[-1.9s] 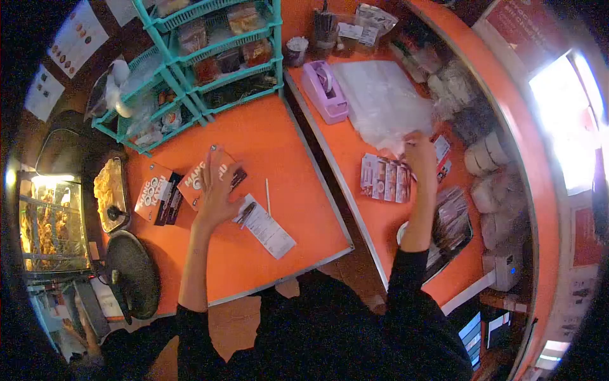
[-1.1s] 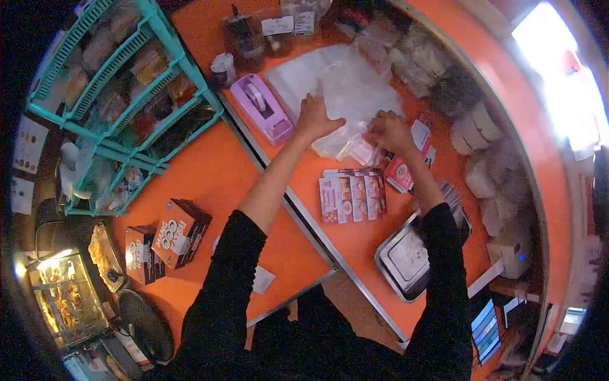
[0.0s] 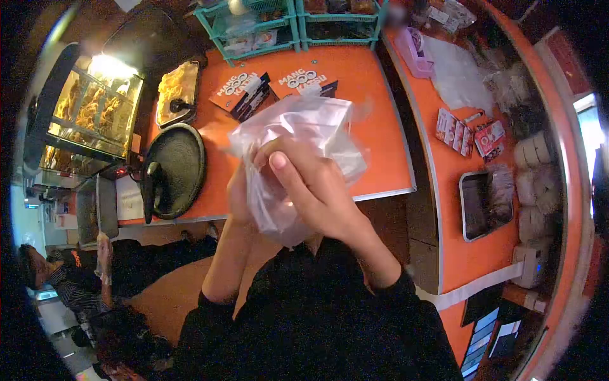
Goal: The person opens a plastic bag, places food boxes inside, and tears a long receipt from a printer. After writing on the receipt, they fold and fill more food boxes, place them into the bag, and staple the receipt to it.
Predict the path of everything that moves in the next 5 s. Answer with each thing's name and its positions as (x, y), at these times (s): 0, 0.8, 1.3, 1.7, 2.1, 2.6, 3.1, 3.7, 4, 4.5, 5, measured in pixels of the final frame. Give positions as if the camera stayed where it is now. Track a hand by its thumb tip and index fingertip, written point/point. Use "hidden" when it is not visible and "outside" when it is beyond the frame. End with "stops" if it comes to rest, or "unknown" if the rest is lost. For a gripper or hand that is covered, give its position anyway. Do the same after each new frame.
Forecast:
clear plastic bag: (295, 157) (213, 260) (198, 252) (211, 262) (225, 232) (230, 210) (243, 220) (176, 276) (156, 309) (140, 279) (141, 273)
left hand: (246, 147)/(284, 134) (181, 251)/(195, 235) (163, 263)/(175, 247) (174, 282)/(183, 268) (171, 258)/(166, 256) (177, 264)/(168, 256) (220, 276)/(206, 276) (189, 303)/(186, 303) (174, 322)/(167, 321) (144, 288)/(147, 290) (157, 295)/(152, 298)
right hand: (282, 158)/(285, 148) (205, 215)/(211, 190) (246, 195)/(239, 209) (252, 212)/(255, 219) (214, 226)/(221, 224) (281, 125)/(289, 116) (250, 156)/(258, 152) (154, 264)/(141, 255) (132, 297)/(136, 298) (132, 256)/(134, 253) (121, 253)/(120, 251)

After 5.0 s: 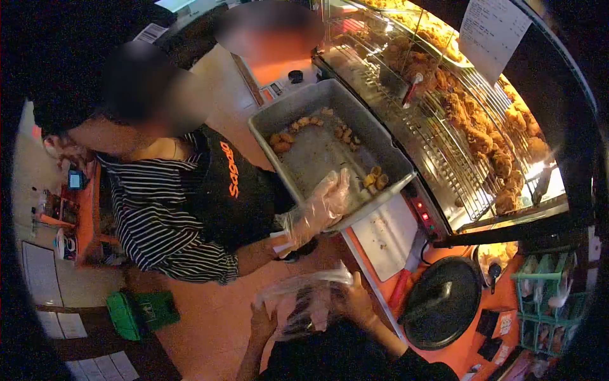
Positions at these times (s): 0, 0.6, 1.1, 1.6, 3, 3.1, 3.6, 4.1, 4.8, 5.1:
clear plastic bag: (304, 300) (325, 328) (430, 375) hidden hidden hidden hidden hidden hidden hidden
left hand: (276, 313)/(261, 300) (278, 313)/(274, 292) (417, 364)/(421, 356) (440, 367)/(443, 360) (52, 307)/(48, 295) (47, 275)/(45, 263) (81, 97)/(86, 98) (115, 68)/(118, 68) (90, 99)/(90, 100) (82, 119)/(83, 115)
right hand: (337, 294)/(335, 283) (369, 355)/(380, 341) (417, 369)/(424, 357) (439, 348)/(442, 342) (142, 217)/(144, 217) (131, 196)/(133, 197) (149, 104)/(151, 106) (143, 74)/(143, 76) (117, 69)/(117, 72) (94, 93)/(94, 95)

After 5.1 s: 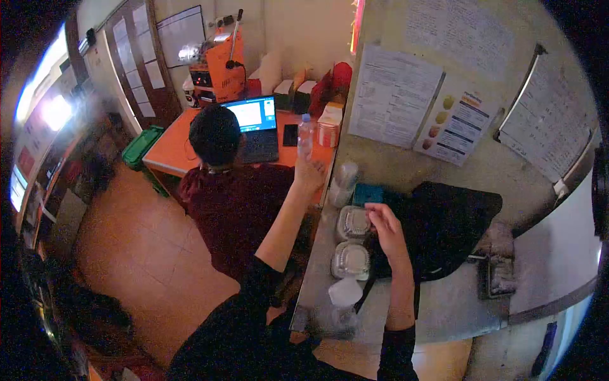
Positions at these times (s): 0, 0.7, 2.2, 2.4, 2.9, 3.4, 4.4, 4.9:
small bunch of paper food cartons: hidden hidden (283, 120) (332, 222) (382, 304) (394, 306) (428, 309) (203, 344)
stack of yellow and white paper cartons: (329, 126) (329, 126) (309, 117) (365, 248) (384, 306) (394, 307) (391, 309) hidden
left hand: (304, 148)/(320, 150) (325, 121)/(328, 121) (302, 158)/(313, 154) (347, 327)/(335, 309) (374, 335)/(366, 323) (388, 345)/(377, 332) (387, 349)/(388, 326) outside/(201, 372)
right hand: (374, 212)/(368, 210) (371, 155)/(391, 153) (373, 187)/(406, 162) (401, 331)/(429, 300) (393, 333)/(402, 323) (410, 328)/(412, 330) (446, 335)/(444, 331) outside/(225, 371)

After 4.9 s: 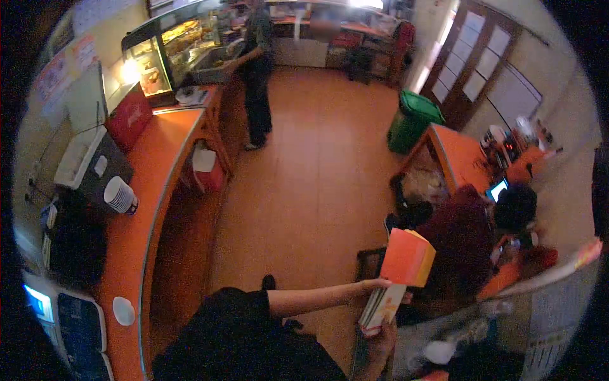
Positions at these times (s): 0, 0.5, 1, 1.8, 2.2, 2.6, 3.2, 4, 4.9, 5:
orange Mang Katsu box: hidden hidden hidden hidden (238, 30) (238, 30) (238, 30) (252, 27) (250, 13) (250, 13)
small bunch of paper food cartons: (398, 278) (279, 127) (249, 92) (232, 47) stops
left hand: (387, 285)/(405, 296) (269, 99)/(266, 99) (263, 54)/(262, 56) (254, 56)/(252, 60) (284, 77)/(284, 83) (283, 34)/(282, 37) (258, 40)/(247, 39) (255, 34)/(247, 34) stops
right hand: (387, 317)/(386, 307) (279, 125)/(271, 126) (274, 63)/(270, 65) (302, 60)/(299, 65) (286, 35)/(286, 39) (269, 27)/(269, 28) (255, 27)/(252, 29) (254, 30)/(245, 28) (249, 20)/(240, 19) (253, 19)/(244, 19)

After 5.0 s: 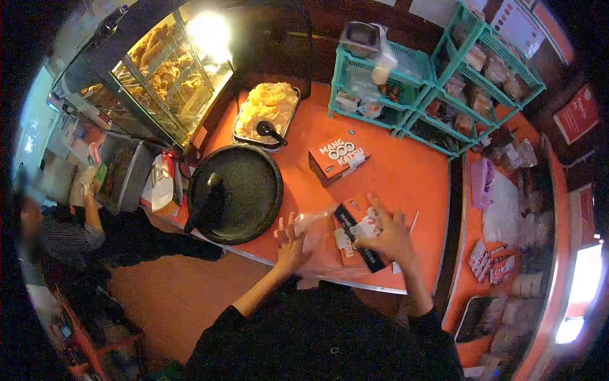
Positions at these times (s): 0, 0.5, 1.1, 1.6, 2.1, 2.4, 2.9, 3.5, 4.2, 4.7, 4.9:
clear plastic bag: (331, 246) (338, 237) (334, 234) (339, 233) (339, 244) (337, 235) (343, 234) stops
orange Mang Katsu box: (363, 233) (315, 235) (318, 233) (320, 238) (319, 230) (319, 230) (319, 230) hidden hidden hidden hidden
orange Mang Katsu box: (338, 156) (338, 156) (338, 156) (338, 156) (331, 193) (353, 232) (363, 230) stops
orange Mang Katsu box: (343, 167) (343, 167) (343, 167) (343, 167) (343, 167) (343, 167) (330, 161) (311, 240) (324, 236) stops
small bunch of paper food cartons: (165, 183) (165, 183) (165, 183) (165, 183) (165, 183) (165, 183) (165, 183) (165, 183) (155, 187) (173, 205) (261, 186)
left hand: (306, 248)/(306, 231) (303, 251)/(299, 220) (297, 237)/(291, 214) (313, 264)/(308, 246) (305, 272)/(305, 257) (313, 253)/(306, 211) (336, 262)/(336, 229) (173, 202)/(172, 197) (147, 192)/(144, 187) (161, 206)/(149, 203) (252, 191)/(238, 178)
right hand: (358, 247)/(374, 197) (305, 243)/(331, 218) (306, 250)/(331, 221) (323, 227)/(340, 204) (330, 209)/(329, 151) (331, 242)/(361, 208) (336, 157)/(316, 136) (291, 233)/(307, 200) (162, 189)/(162, 180) (205, 230)/(204, 224) (375, 250)/(380, 244)

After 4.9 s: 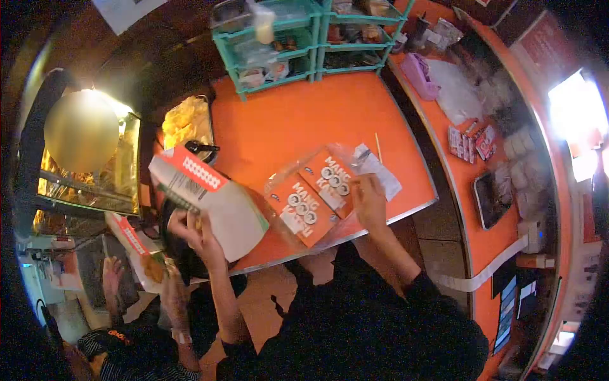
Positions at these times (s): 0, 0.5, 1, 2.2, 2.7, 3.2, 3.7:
small bunch of paper food cartons: (209, 200) (321, 121) (341, 123) (341, 123) (341, 123) (337, 118) (367, 123)
small white receipt slip: hidden hidden (530, 240) (523, 241) (520, 199) (446, 119) (421, 81)
left hand: (204, 210)/(186, 207) (306, 128)/(309, 123) (468, 128)/(467, 125) (519, 239)/(521, 235) (523, 203)/(518, 203) (349, 107)/(332, 108) (369, 110)/(367, 101)
right hand: (355, 191)/(355, 182) (461, 207)/(464, 201) (517, 261)/(519, 261) (526, 241)/(526, 243) (519, 204)/(525, 203) (451, 115)/(459, 109) (421, 77)/(419, 71)

